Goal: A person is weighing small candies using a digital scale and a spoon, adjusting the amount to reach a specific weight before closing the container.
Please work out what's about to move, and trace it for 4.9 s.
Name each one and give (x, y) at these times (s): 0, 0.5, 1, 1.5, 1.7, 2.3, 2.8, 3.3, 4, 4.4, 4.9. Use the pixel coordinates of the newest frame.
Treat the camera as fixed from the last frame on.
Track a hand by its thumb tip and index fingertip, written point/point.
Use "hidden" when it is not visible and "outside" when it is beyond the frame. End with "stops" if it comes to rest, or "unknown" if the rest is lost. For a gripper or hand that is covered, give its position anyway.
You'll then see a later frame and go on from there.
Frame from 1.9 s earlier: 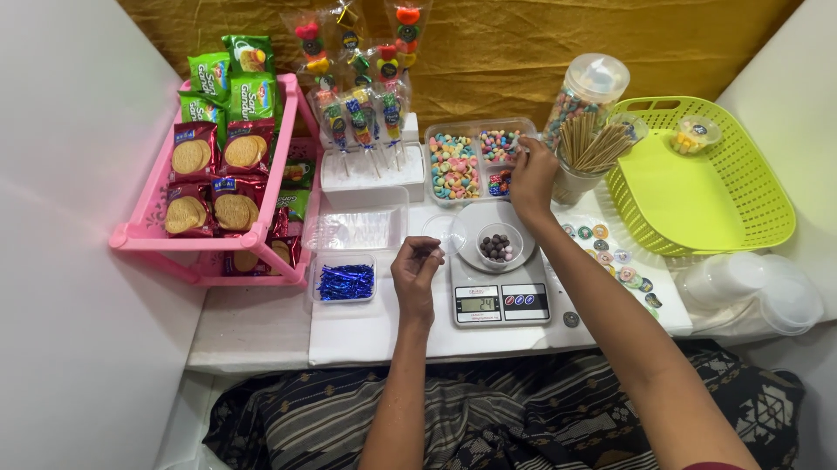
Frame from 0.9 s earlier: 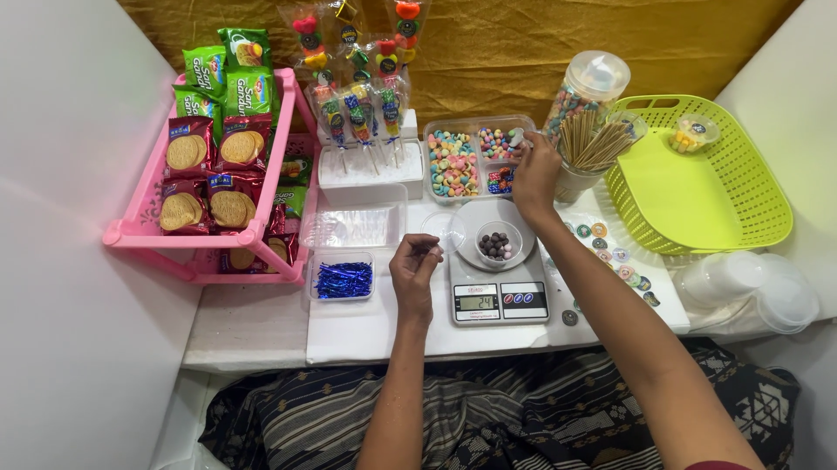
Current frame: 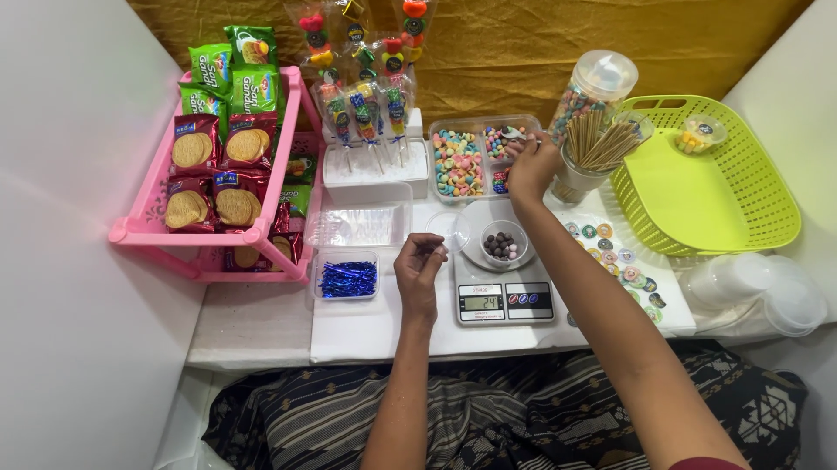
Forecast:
small white plastic spoon: (519, 136) (517, 134) (533, 172) (534, 240) (538, 240) (538, 240) (556, 177) (535, 173) (538, 234) (530, 236) (529, 235)
right hand: (533, 136)/(526, 131) (540, 139)/(530, 131) (577, 177)/(559, 167) (565, 247)/(544, 239) (564, 249)/(544, 241) (580, 237)/(552, 234) (608, 179)/(585, 173) (571, 180)/(549, 171) (575, 228)/(563, 237) (569, 232)/(554, 241) (564, 235)/(551, 245)

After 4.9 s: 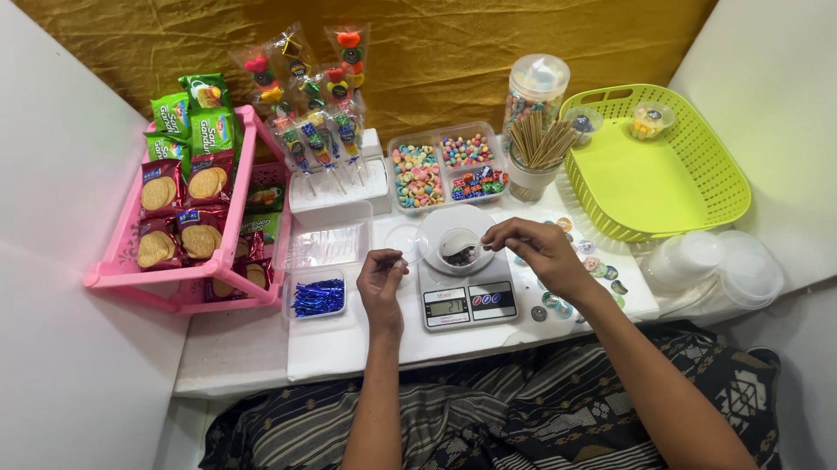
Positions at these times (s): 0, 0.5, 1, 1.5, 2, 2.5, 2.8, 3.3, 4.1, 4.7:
small white plastic spoon: (472, 242) (476, 238) (481, 247) (479, 243) (492, 156) (468, 128) (465, 129) (466, 147) (480, 161) (475, 159)
right hand: (505, 238)/(494, 249) (510, 232)/(500, 244) (503, 244)/(499, 228) (510, 231)/(495, 240) (505, 147)/(496, 152) (469, 113)/(475, 114) (459, 110)/(469, 113) (471, 130)/(474, 147) (486, 165)/(479, 158) (487, 164)/(478, 158)

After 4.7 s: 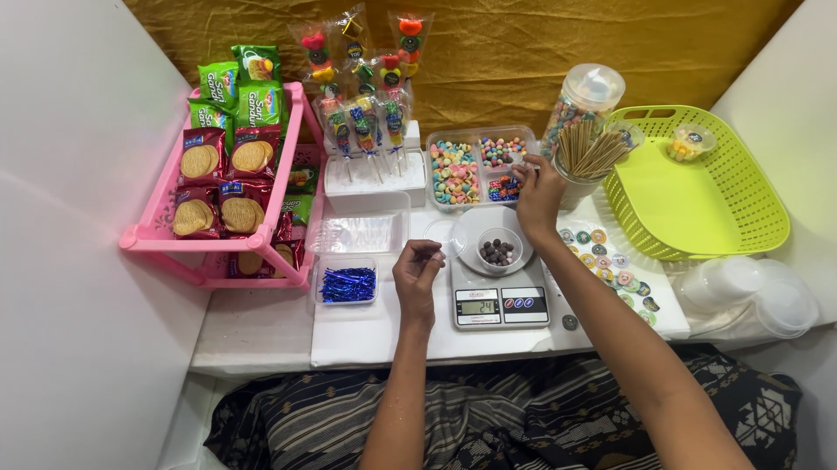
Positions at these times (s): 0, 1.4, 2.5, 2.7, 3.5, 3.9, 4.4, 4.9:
small white plastic spoon: (519, 159) (516, 157) (531, 169) (543, 212) (527, 244) (524, 242) (529, 235) (532, 242)
right hand: (530, 165)/(522, 158) (531, 162)/(522, 151) (564, 178)/(548, 168) (586, 219)/(565, 214) (556, 264)/(535, 251) (560, 242)/(535, 241) (572, 219)/(547, 226) (574, 223)/(549, 232)

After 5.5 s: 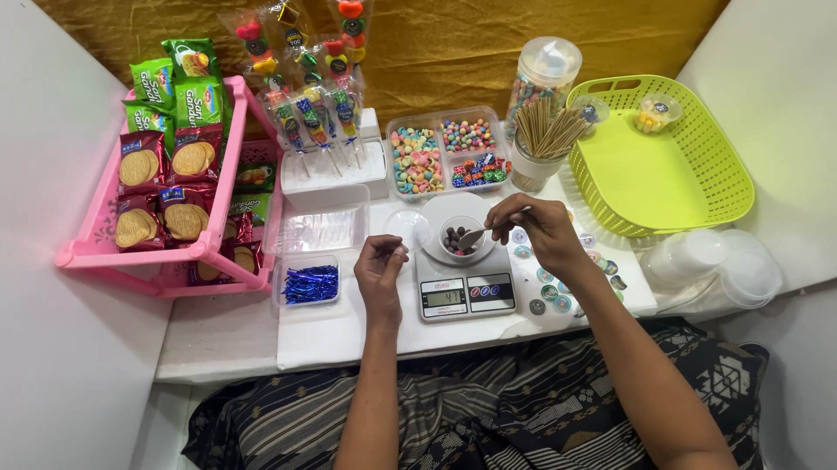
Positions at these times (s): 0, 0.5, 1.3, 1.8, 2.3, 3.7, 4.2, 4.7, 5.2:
small white plastic spoon: (481, 232) (478, 232) (490, 130) (490, 222) (492, 227) (500, 172) (480, 156) stops
small clear plastic cup with hinged lid: (460, 239) (460, 239) (460, 239) (460, 239) (460, 239) (460, 239) (460, 239) (470, 247) (463, 264)
left hand: (404, 248)/(401, 242) (404, 249)/(402, 242) (402, 248)/(401, 242) (410, 249)/(405, 241) (412, 249)/(407, 242) (394, 242)/(382, 215) (434, 255)/(377, 210) (468, 271)/(462, 239) (468, 272)/(454, 250)
right hand: (511, 209)/(496, 225) (511, 197)/(495, 214) (504, 113)/(497, 115) (539, 211)/(516, 218) (525, 221)/(506, 228) (504, 191)/(492, 170) (492, 197)/(475, 174) (473, 277)/(477, 207) (460, 280)/(459, 241)

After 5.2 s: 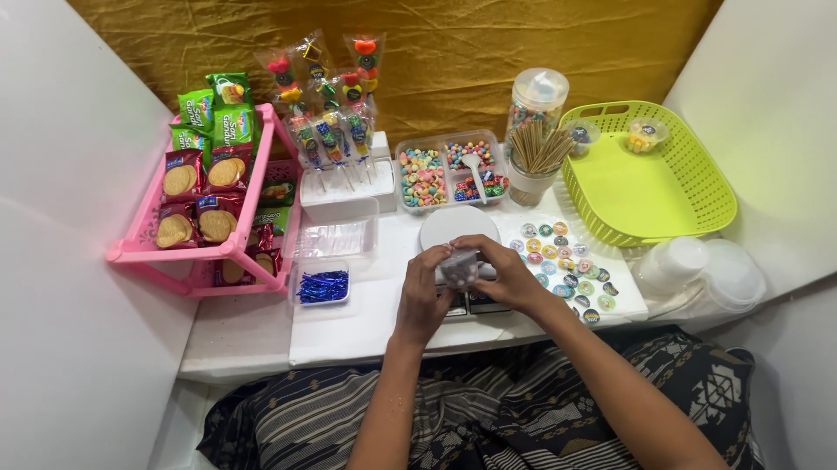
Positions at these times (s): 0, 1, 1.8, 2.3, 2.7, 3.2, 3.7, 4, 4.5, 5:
small clear plastic cup with hinged lid: (460, 268) (458, 271) (463, 233) stops
left hand: (464, 274)/(450, 253) (462, 278)/(450, 254) (430, 271)/(424, 224) (419, 270)/(415, 228) (420, 266)/(421, 232) (421, 265)/(423, 238) stops
right hand: (457, 283)/(456, 247) (449, 286)/(455, 254) (471, 253)/(471, 220) (557, 252)/(555, 244) (552, 306)/(543, 295) (535, 316)/(531, 304) (538, 311)/(536, 299) (536, 311)/(535, 299) (539, 303)/(538, 300) (540, 304)/(538, 299)

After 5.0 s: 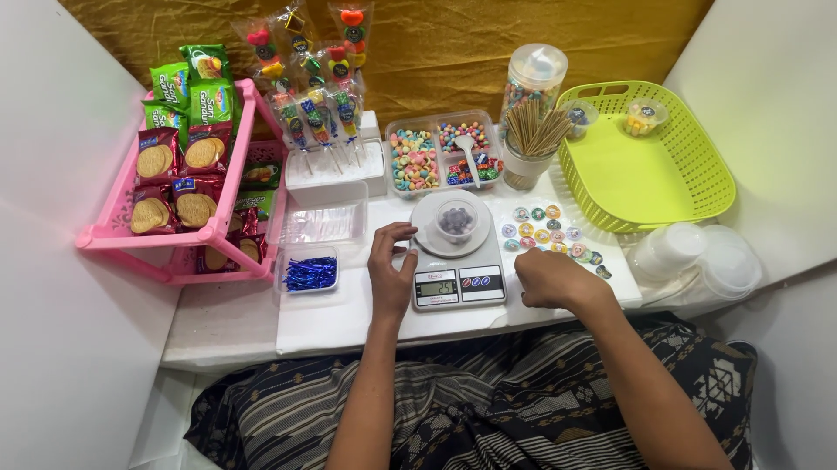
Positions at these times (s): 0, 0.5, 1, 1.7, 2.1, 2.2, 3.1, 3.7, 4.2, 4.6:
small clear plastic cup with hinged lid: (455, 221) (455, 221) (455, 221) (448, 230) (449, 237) stops
dark round sticker: (526, 298) (526, 293) (518, 250) (473, 232) (469, 237) (465, 236) (450, 236) stops
left hand: (414, 251)/(418, 230) (415, 251)/(418, 231) (423, 258)/(423, 224) (452, 260)/(437, 226) (449, 257)/(440, 240) (448, 257)/(440, 240) (450, 258)/(442, 243) (452, 257)/(452, 239) stops
right hand: (535, 292)/(534, 286) (536, 286)/(538, 288) (528, 257)/(525, 258) (478, 233)/(484, 234) (473, 240)/(479, 239) (469, 238)/(474, 238) (455, 231)/(447, 226) (452, 230)/(448, 225) (456, 248)/(452, 228) (451, 258)/(452, 231)

